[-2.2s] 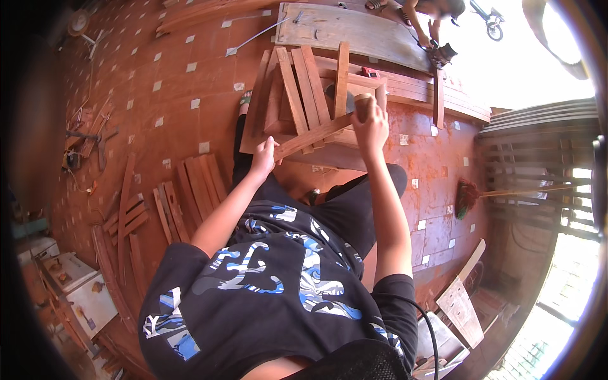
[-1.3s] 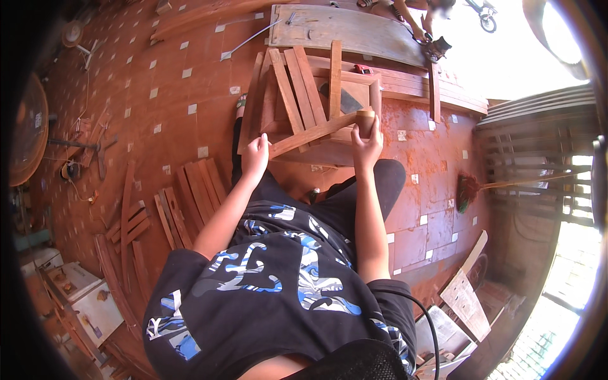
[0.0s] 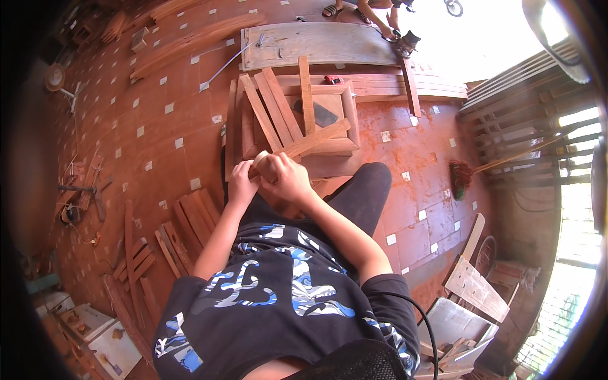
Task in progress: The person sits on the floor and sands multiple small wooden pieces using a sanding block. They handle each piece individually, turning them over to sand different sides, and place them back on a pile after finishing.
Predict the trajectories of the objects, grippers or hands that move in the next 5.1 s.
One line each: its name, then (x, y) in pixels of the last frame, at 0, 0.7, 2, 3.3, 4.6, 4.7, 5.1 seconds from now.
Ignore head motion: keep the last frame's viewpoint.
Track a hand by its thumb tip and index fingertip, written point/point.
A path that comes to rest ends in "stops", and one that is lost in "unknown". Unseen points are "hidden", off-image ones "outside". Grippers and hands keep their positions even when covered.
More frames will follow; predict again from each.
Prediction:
wooden slat: (302, 146) (299, 147) (295, 149) (295, 145) (295, 145) (294, 147) (287, 152)
cylindrical sanding block: (266, 165) (263, 168) (299, 143) (312, 135) (263, 170) (255, 176) (324, 117)
left hand: (264, 173)/(255, 163) (267, 179)/(258, 171) (269, 174)/(260, 164) (268, 174)/(263, 172) (239, 166)/(255, 173) (238, 166)/(255, 172) (243, 162)/(260, 170)
right hand: (267, 177)/(273, 156) (265, 181)/(273, 160) (290, 155)/(303, 135) (306, 148)/(316, 126) (263, 180)/(271, 158) (257, 190)/(262, 165) (313, 125)/(333, 114)

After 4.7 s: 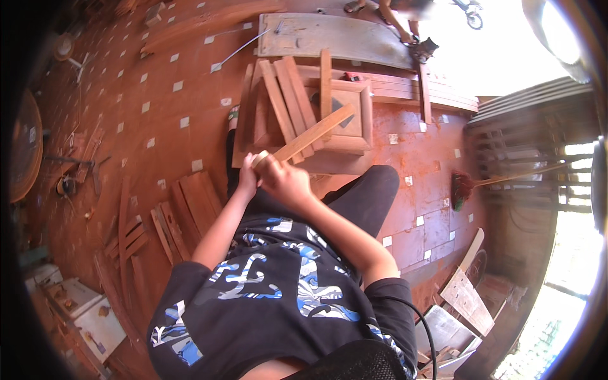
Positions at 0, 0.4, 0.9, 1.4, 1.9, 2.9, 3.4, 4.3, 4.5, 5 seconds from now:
cylindrical sanding block: (264, 165) (340, 113) (305, 140) (318, 140) (327, 121) (336, 114) (314, 124) (340, 109) (335, 113) (310, 130)
left hand: (247, 152)/(263, 160) (252, 150)/(268, 159) (248, 147)/(267, 161) (261, 151)/(270, 162) (242, 146)/(268, 159) (245, 143)/(270, 154) (244, 144)/(267, 154) (246, 145)/(266, 156) (244, 143)/(263, 153) (240, 146)/(262, 152)
right hand: (265, 180)/(273, 155) (329, 121)/(350, 111) (301, 151)/(314, 134) (307, 148)/(326, 136) (319, 132)/(335, 120) (323, 122)/(344, 113) (305, 135)/(322, 119) (329, 118)/(348, 108) (323, 120)/(343, 111) (303, 141)/(317, 125)

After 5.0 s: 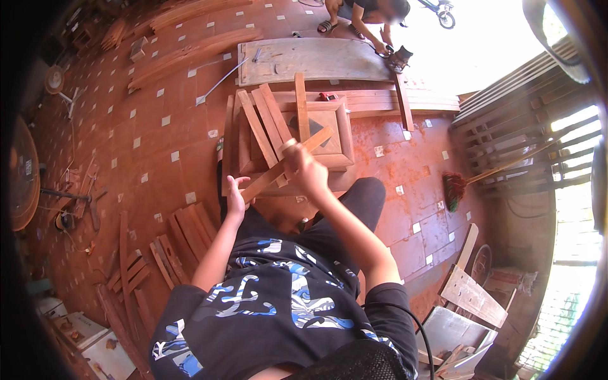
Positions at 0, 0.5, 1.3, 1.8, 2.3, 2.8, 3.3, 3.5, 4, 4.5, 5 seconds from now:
cylindrical sanding block: (292, 153) (260, 181) (273, 169) (319, 127) (278, 172) (322, 132) (275, 172) (325, 129) (256, 194) (280, 173) (260, 181)
right hand: (286, 165)/(298, 147) (261, 193)/(272, 172) (268, 184)/(281, 163) (311, 136)/(328, 124) (277, 183)/(291, 161) (312, 140)/(329, 131) (274, 183)/(288, 167) (316, 139)/(333, 130) (258, 205)/(268, 183) (280, 186)/(290, 167) (261, 193)/(272, 164)

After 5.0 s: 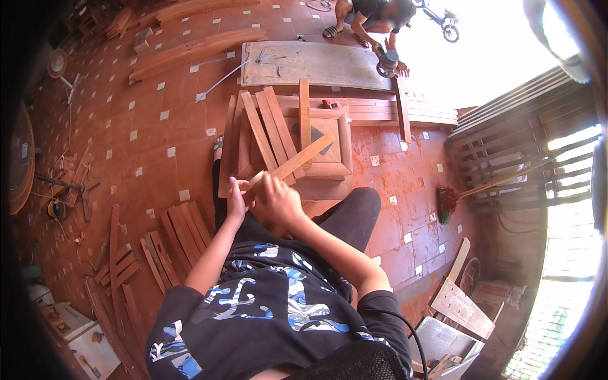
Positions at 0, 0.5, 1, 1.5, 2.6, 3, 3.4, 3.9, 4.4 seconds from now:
cylindrical sanding block: (259, 185) (330, 139) (257, 190) (333, 167) (339, 134) (320, 147) (296, 156) (340, 141) (265, 185)
right hand: (259, 197)/(272, 169) (320, 146)/(337, 131) (255, 203)/(265, 177) (320, 167)/(335, 159) (336, 136)/(353, 127) (312, 150)/(327, 135) (296, 162)/(306, 146) (332, 144)/(347, 132) (261, 195)/(269, 173)

